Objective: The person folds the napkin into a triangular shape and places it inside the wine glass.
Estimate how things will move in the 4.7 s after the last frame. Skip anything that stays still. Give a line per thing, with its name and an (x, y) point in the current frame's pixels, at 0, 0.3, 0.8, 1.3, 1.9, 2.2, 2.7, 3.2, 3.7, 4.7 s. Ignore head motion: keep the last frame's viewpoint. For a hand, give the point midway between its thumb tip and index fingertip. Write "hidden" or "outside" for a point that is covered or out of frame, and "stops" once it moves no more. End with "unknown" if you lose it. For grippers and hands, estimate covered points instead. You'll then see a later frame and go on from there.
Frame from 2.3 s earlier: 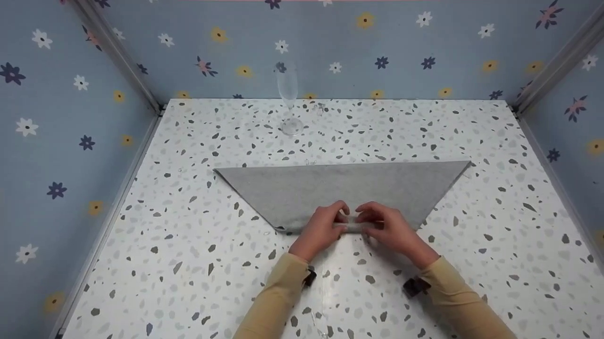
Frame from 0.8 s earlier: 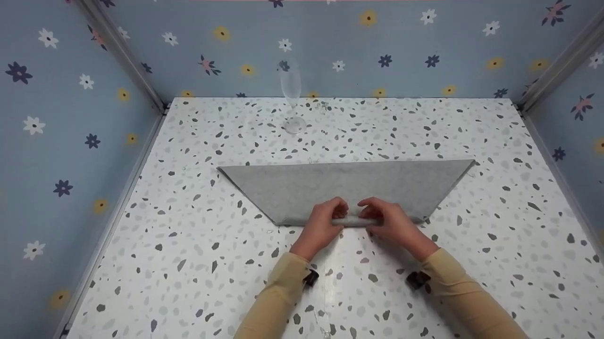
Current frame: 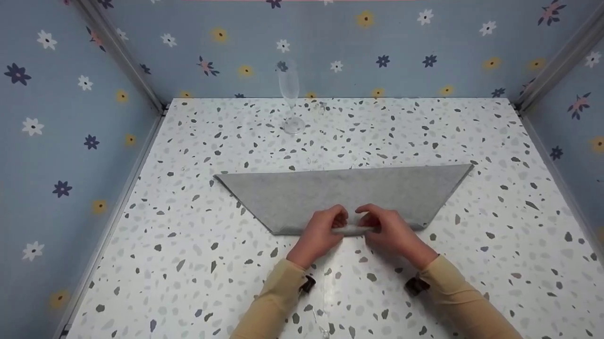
left hand: (336, 222) (339, 219) (340, 215) (340, 210) (339, 209) (340, 212) (336, 213) (339, 221) (339, 215) (338, 209)

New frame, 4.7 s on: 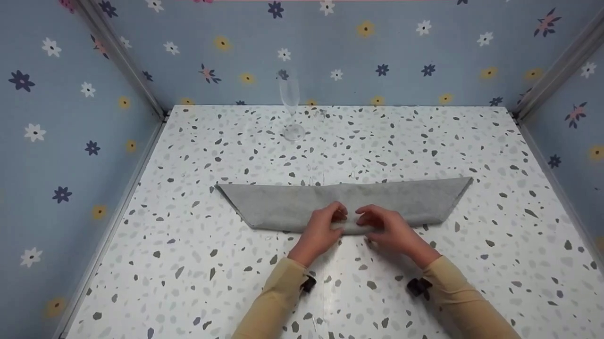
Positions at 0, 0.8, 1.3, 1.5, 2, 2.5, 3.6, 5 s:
left hand: (338, 216) (332, 218) (328, 216) (329, 216) (338, 216) (338, 210) (336, 210) (335, 203)

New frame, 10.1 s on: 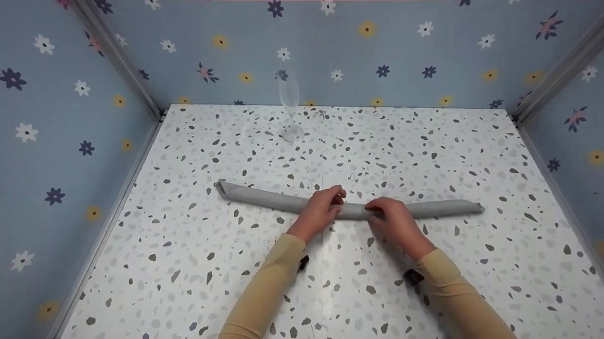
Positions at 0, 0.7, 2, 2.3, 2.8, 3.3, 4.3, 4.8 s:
left hand: (337, 198) (338, 197) (346, 197) (347, 198) (351, 200) (352, 200) (352, 208) (354, 210)

